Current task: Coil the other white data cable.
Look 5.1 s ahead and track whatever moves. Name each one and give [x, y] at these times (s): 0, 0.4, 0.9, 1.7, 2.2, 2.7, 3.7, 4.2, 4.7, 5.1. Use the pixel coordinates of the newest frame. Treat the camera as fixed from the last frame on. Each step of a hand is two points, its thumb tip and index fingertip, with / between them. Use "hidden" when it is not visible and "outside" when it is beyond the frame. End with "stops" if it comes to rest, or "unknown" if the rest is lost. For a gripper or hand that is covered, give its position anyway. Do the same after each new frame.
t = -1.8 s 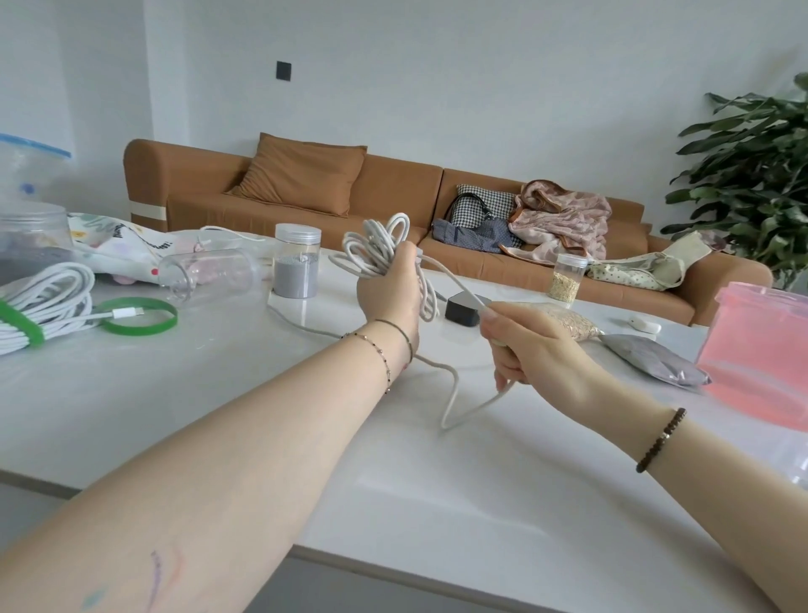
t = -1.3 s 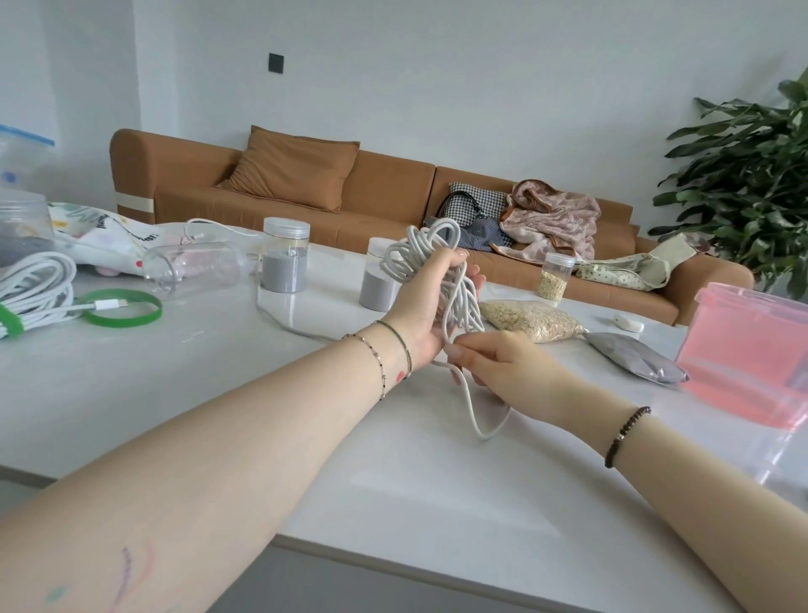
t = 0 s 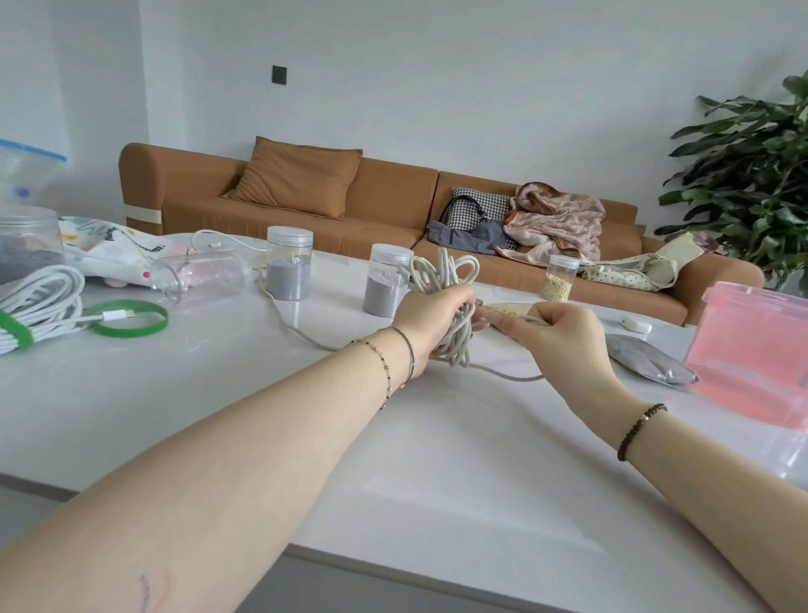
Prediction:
white data cable: [447, 301] [366, 257] [358, 273] [454, 307] [454, 321] [471, 338] [480, 354] [457, 300] [420, 278] [385, 255]
left hand: [470, 302]/[472, 315] [390, 268]/[394, 274] [376, 261]/[382, 267] [481, 299]/[494, 304] [481, 315]/[492, 332] [487, 277]/[491, 337] [499, 377]/[523, 389] [484, 294]/[508, 294] [448, 273]/[451, 272] [404, 236]/[400, 249]
right hand: [489, 311]/[550, 339] [546, 278]/[582, 326] [599, 290]/[595, 306] [494, 333]/[512, 337] [524, 317]/[533, 332] [515, 301]/[535, 307] [514, 292]/[563, 325] [520, 303]/[528, 331] [503, 320]/[505, 338] [464, 335]/[440, 339]

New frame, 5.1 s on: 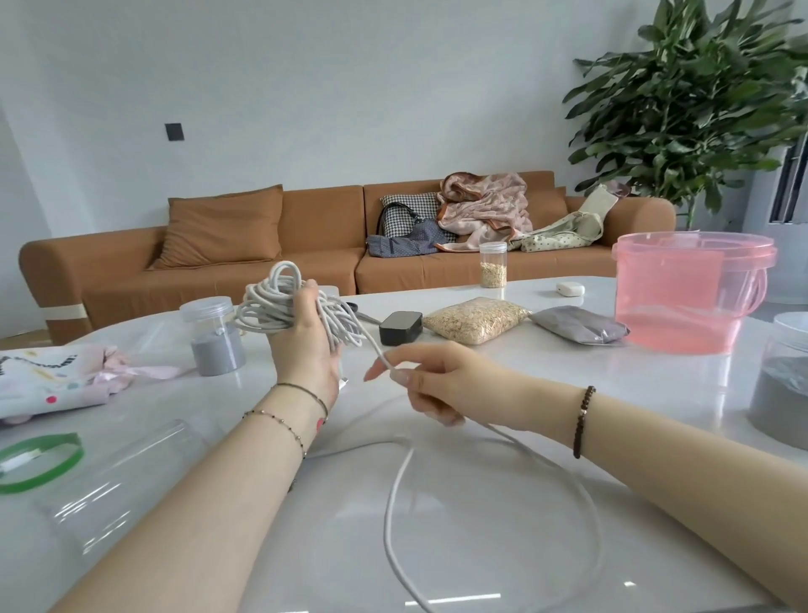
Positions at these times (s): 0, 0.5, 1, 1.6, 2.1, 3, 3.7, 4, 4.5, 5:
white data cable: [297, 310] [367, 315] [360, 327] [390, 349] [365, 336] [424, 390] [396, 341] [384, 329] [346, 321] [322, 310]
left hand: [315, 283]/[315, 296] [376, 278]/[391, 291] [387, 298]/[392, 314] [433, 330]/[427, 343] [399, 319]/[394, 335] [476, 357]/[478, 399] [419, 305]/[428, 333] [418, 306]/[414, 317] [385, 298]/[368, 305] [361, 299]/[352, 301]
right hand: [393, 368]/[372, 379] [409, 372]/[435, 387] [429, 333]/[424, 343] [419, 341]/[487, 338] [435, 325]/[432, 332] [448, 297]/[438, 301] [446, 332]/[419, 331] [435, 332]/[413, 329] [415, 332]/[419, 356] [382, 372]/[370, 401]

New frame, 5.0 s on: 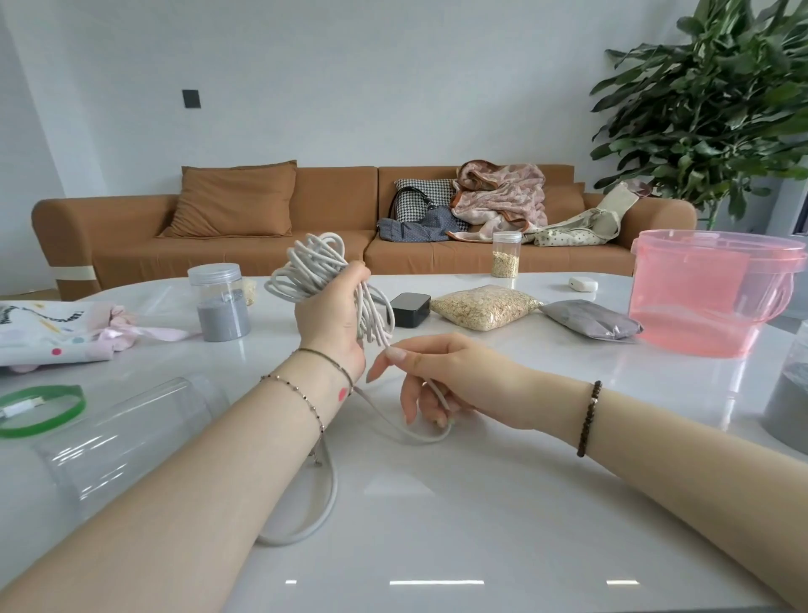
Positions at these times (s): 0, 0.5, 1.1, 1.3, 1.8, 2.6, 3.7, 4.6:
white data cable: [331, 281] [394, 290] [387, 302] [386, 306] [410, 319] [421, 330] [427, 353] [361, 285]
left hand: [371, 274]/[362, 275] [422, 277]/[430, 279] [403, 285]/[409, 288] [406, 291]/[412, 293] [437, 326]/[440, 325] [450, 321]/[457, 328] [468, 361]/[459, 365] [388, 260]/[392, 264]
right hand: [388, 347]/[374, 375] [397, 365]/[472, 361] [409, 372]/[467, 360] [424, 355]/[441, 358] [441, 290]/[477, 322] [449, 269]/[445, 278] [430, 306]/[454, 296] [447, 291]/[440, 310]

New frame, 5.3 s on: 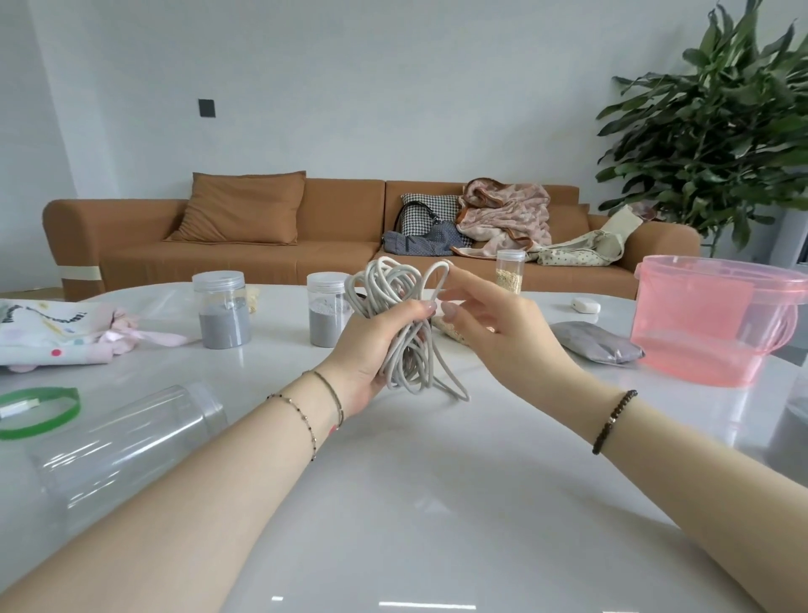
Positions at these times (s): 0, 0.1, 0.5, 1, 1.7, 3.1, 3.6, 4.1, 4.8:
white data cable: [404, 322] [406, 327] [418, 346] [416, 356] [381, 314] [395, 337] [402, 341] [430, 346] [432, 372]
left hand: [431, 307]/[429, 315] [436, 313]/[432, 318] [462, 345]/[454, 341] [447, 365]/[438, 362] [416, 302]/[415, 302] [426, 328]/[421, 342] [431, 298]/[431, 333] [424, 286]/[469, 337] [472, 380]/[472, 379]
right hand: [447, 304]/[435, 269] [451, 298]/[434, 265] [440, 297]/[450, 301] [443, 303]/[453, 320] [416, 329]/[418, 360] [436, 345]/[452, 355] [434, 330]/[437, 316] [440, 302]/[431, 274] [427, 342]/[419, 306]

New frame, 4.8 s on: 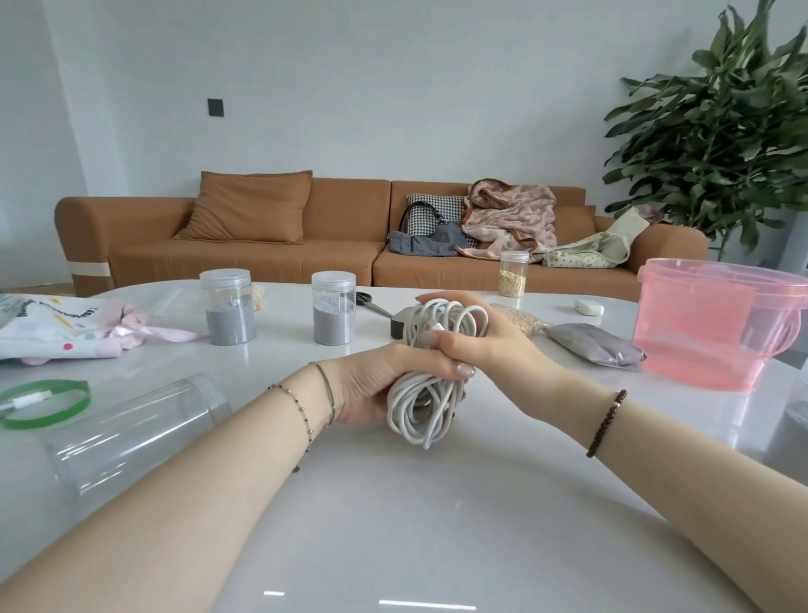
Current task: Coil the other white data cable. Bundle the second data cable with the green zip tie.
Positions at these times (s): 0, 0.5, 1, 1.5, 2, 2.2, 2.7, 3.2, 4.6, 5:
white data cable: [433, 370] [460, 358] [457, 358] [457, 359] [443, 369] [391, 395] [169, 435] outside [276, 355] [332, 323]
green zip tie: [42, 404] [42, 404] [42, 404] [42, 404] [42, 404] [42, 404] [42, 404] [42, 404] [363, 347] [387, 318]
left hand: [472, 379]/[472, 378] [494, 378]/[488, 364] [473, 386]/[463, 377] [474, 391]/[465, 382] [462, 401]/[462, 391] [411, 437]/[406, 419] [202, 486]/[205, 452] outside [298, 376]/[283, 369] [352, 335]/[345, 334]
right hand: [429, 341]/[421, 306] [456, 319]/[460, 303] [446, 324]/[464, 318] [451, 319]/[458, 321] [438, 327]/[442, 333] [383, 349]/[392, 340] [126, 402]/[191, 353] outside [367, 351]/[367, 358] [373, 313]/[370, 314]

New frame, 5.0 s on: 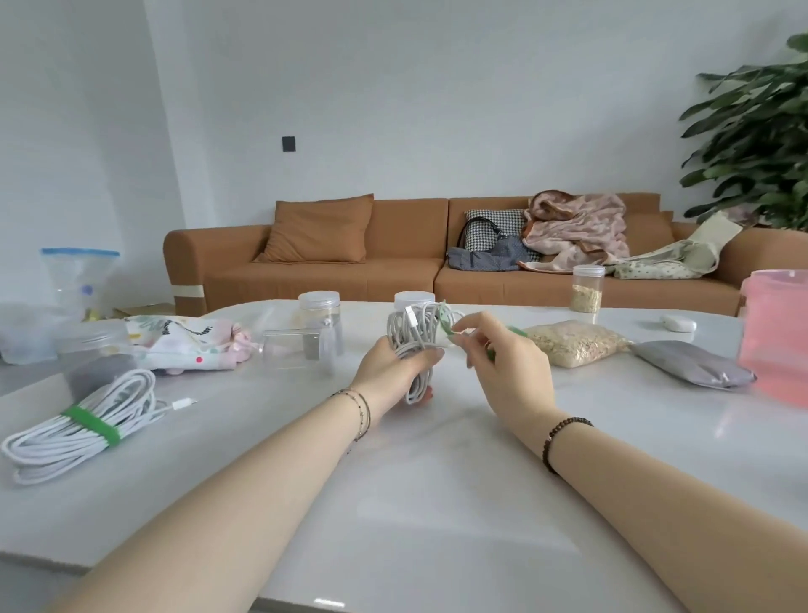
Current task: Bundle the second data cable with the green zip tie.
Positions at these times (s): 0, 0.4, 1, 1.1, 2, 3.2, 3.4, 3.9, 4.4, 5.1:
white data cable: [420, 341] [422, 332] [427, 334] [431, 337] [439, 337] [413, 322] [421, 318] [477, 346] [434, 301] [457, 333]
green zip tie: [473, 336] [456, 356] [480, 346] [485, 345] [440, 334] [443, 331] [445, 331] [473, 357] [394, 266] [448, 319]
left hand: [440, 352]/[432, 351] [443, 344]/[431, 343] [447, 353]/[432, 346] [454, 355]/[440, 350] [456, 365]/[444, 344] [411, 310]/[427, 334] [409, 304]/[432, 323] [473, 339]/[472, 343] [456, 322]/[419, 313] [472, 360]/[443, 346]
right hand: [461, 332]/[458, 333] [454, 325]/[445, 318] [438, 350]/[440, 351] [438, 344]/[452, 352] [452, 332]/[458, 358] [459, 332]/[463, 361] [468, 337]/[465, 362] [475, 351]/[464, 358] [513, 292]/[506, 298] [444, 327]/[461, 352]

